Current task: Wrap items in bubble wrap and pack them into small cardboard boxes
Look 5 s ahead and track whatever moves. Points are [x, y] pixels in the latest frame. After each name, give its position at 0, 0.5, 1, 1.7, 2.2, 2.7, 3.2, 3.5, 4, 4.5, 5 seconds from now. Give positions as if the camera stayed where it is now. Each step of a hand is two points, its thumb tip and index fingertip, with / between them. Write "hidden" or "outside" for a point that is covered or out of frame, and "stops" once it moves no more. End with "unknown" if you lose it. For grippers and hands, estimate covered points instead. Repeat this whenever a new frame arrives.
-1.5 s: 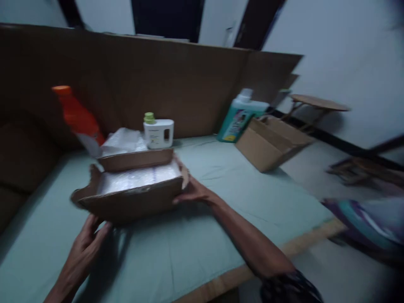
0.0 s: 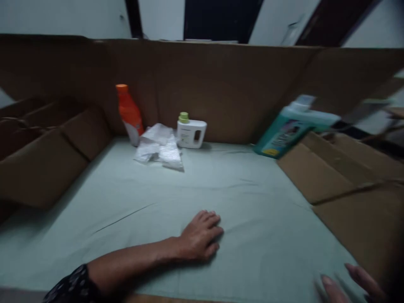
cardboard box with red snack packet: [38, 167] [38, 167] [63, 190] [161, 193] [172, 180] [182, 169] [169, 166] [183, 167] [179, 166] stops
bubble wrap strip: [159, 137] [159, 137] [159, 137] [159, 137] [159, 137] [147, 142] [140, 166] [144, 186] [161, 245] [164, 253] [168, 260]
left hand: [214, 250]/[222, 233] [81, 169]/[76, 156] [23, 204]/[34, 202] [125, 207]/[126, 196] [134, 180]/[142, 165] [134, 142]/[137, 140] [132, 185]/[141, 170] [134, 184]/[140, 167] [133, 233]/[153, 226] [142, 255]/[146, 230] [148, 277]/[155, 273]

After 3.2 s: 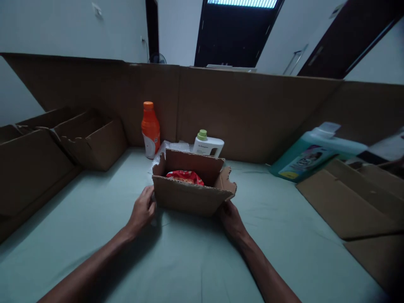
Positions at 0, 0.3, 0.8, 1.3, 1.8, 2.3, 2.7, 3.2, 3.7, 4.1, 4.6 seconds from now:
cardboard box with red snack packet: [189, 185] [205, 189] stops
bubble wrap strip: [155, 181] [159, 204] [185, 282] [182, 288] [186, 298] [182, 285] [186, 277] [188, 267] [187, 264] [185, 274] [182, 261]
left hand: [151, 203]/[160, 188] [155, 204]/[160, 185] [161, 268]/[182, 260] [165, 293]/[164, 258] outside [168, 300]/[175, 301] outside/[175, 284] [170, 301]/[176, 265] [172, 281]/[180, 263] [173, 294]/[183, 273] [170, 261]/[171, 242]
right hand: [217, 205]/[214, 198] [235, 215]/[229, 211] [192, 293]/[181, 271] [204, 233]/[202, 213] [182, 262]/[175, 242] outside outside outside outside/[196, 285] [196, 298]/[188, 287] [190, 280]/[185, 271]

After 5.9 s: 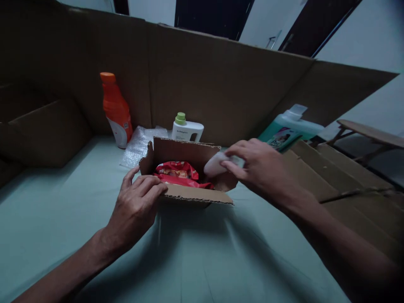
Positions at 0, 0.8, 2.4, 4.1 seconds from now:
cardboard box with red snack packet: [184, 178] [183, 178] [294, 186] [275, 179]
bubble wrap strip: [216, 165] [206, 173] [206, 173] hidden
left hand: [158, 191]/[168, 190] [145, 197]/[136, 168] [263, 206]/[263, 192] [153, 234]/[160, 217]
right hand: [223, 159]/[224, 160] [238, 196]/[238, 181] [286, 225]/[300, 211] [203, 235]/[203, 215]

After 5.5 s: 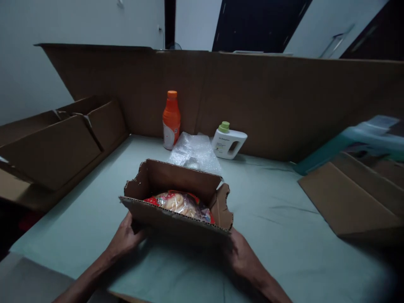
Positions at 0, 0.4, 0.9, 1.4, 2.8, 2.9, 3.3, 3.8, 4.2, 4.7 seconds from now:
cardboard box with clear cracker bag: [178, 206] [181, 212] [167, 206] [174, 202] [220, 168] stops
bubble wrap strip: [203, 157] [207, 158] [273, 214] [224, 240] [224, 240] [224, 240] [224, 240] [228, 242] [234, 249] outside
left hand: [147, 226]/[145, 213] [148, 226]/[145, 225] [146, 225]/[142, 223] [156, 224]/[149, 215] [185, 196]/[178, 179] [188, 195]/[182, 177] [195, 199]/[190, 175] [186, 241]/[193, 221] [180, 224]/[176, 214] [191, 203]/[196, 185]
right hand: [219, 237]/[208, 213] [217, 170]/[221, 164] [304, 215]/[302, 218] unknown

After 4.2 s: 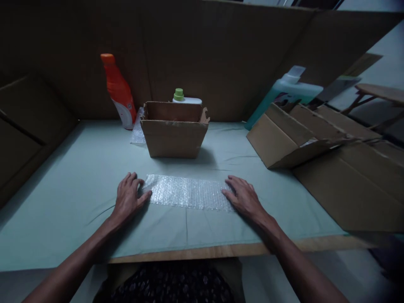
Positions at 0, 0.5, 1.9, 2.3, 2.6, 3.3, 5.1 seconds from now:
cardboard box with clear cracker bag: [175, 132] [175, 132] [175, 132] [175, 132] [175, 132] [175, 132] [173, 178]
bubble wrap strip: [187, 193] [175, 237] [163, 197] [161, 195] [161, 202] [158, 205] hidden
left hand: [150, 191]/[146, 185] [154, 170]/[157, 154] [164, 229]/[168, 208] [161, 213]/[159, 197] [158, 222]/[161, 205] [153, 208]/[148, 190] [143, 191]/[155, 188]
right hand: [226, 189]/[225, 184] [203, 259]/[191, 241] [184, 218]/[175, 214] [181, 217]/[173, 210] [177, 215]/[171, 208] [170, 207]/[166, 200] unknown

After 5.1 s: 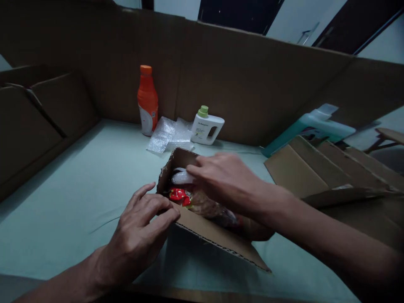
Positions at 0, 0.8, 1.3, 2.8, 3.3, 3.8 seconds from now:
cardboard box with clear cracker bag: [205, 210] [204, 200] [251, 205] [289, 173] stops
left hand: [164, 214]/[179, 215] [162, 209]/[158, 183] [201, 211]/[198, 189] outside/[317, 293] [201, 262]/[208, 251] outside

